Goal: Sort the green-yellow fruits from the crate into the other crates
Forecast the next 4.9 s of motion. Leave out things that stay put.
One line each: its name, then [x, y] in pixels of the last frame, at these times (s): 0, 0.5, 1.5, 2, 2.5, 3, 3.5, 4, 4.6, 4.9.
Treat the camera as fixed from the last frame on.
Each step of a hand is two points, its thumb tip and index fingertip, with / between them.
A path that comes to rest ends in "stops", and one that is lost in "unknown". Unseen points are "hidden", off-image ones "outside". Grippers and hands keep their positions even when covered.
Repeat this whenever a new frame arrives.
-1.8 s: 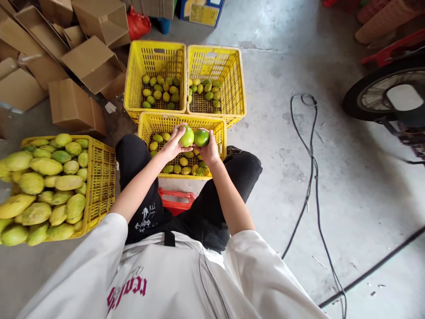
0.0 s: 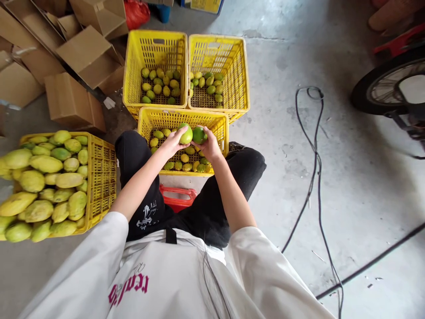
left hand: [189, 126]/[186, 129] [183, 132]/[186, 127] [181, 125]/[181, 124] [181, 130]/[183, 122] [180, 127]/[184, 123] [181, 120]/[187, 124] [179, 125]/[185, 124] [181, 121]/[185, 121] [182, 121]/[189, 118] [179, 121]/[189, 120]

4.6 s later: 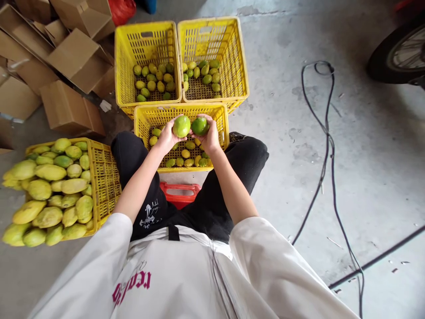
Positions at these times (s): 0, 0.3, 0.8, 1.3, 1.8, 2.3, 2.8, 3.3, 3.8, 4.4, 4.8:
left hand: [175, 118]/[183, 113] [172, 118]/[183, 115] [171, 114]/[184, 112] [177, 119]/[185, 115] [167, 111]/[181, 111] [171, 115]/[177, 111] [169, 111]/[181, 115] [178, 119]/[182, 115] [175, 116]/[180, 119] [182, 121]/[180, 122] [177, 117]/[179, 120]
right hand: [206, 112]/[199, 117] [196, 116]/[198, 121] [206, 111]/[203, 119] [203, 114]/[199, 118] [202, 113]/[200, 121] [205, 109]/[200, 118] [208, 108]/[198, 120] [207, 110]/[196, 121] [202, 112]/[198, 119] [207, 111]/[198, 120] [201, 113]/[199, 119]

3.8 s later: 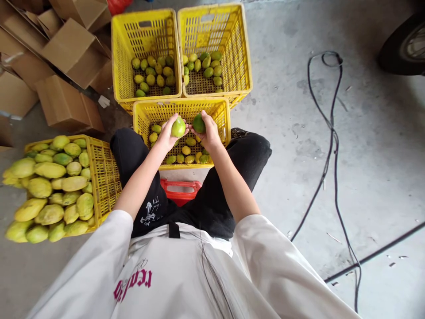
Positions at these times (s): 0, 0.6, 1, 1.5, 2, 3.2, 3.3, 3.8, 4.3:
left hand: [175, 112]/[180, 115] [182, 117]/[179, 118] [176, 113]/[179, 116] [182, 117]/[181, 115] [183, 115]/[181, 117] [180, 112]/[181, 116] [177, 113]/[181, 116] [184, 119]/[182, 115] [186, 115]/[184, 120]

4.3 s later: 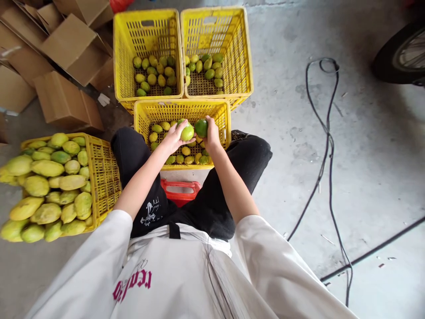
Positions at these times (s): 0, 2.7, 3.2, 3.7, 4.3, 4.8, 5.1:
left hand: [189, 115]/[187, 121] [188, 123]/[187, 121] [189, 117]/[185, 118] [181, 115]/[179, 120] [188, 119]/[184, 121] [186, 119]/[184, 120] [180, 117]/[183, 117]
right hand: [206, 110]/[202, 121] [197, 115]/[198, 121] [201, 111]/[194, 120] unknown

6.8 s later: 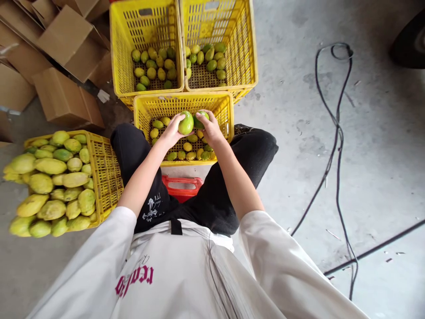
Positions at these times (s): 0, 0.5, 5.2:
left hand: [186, 114]/[186, 113] [192, 129]/[185, 123] [169, 130]/[167, 132]

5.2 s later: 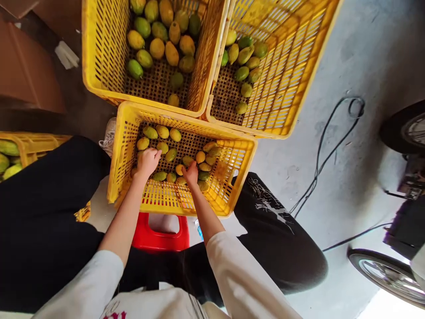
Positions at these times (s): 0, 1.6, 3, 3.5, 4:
yellow fruit: hidden [158, 140] [149, 158] [161, 196] [177, 198]
yellow-green fruit: [180, 169] [183, 164] hidden [239, 272] [232, 304]
left hand: [163, 153]/[160, 158] [166, 143]/[159, 131] [157, 167]/[152, 159] [170, 171]/[175, 187] [177, 184]/[189, 189]

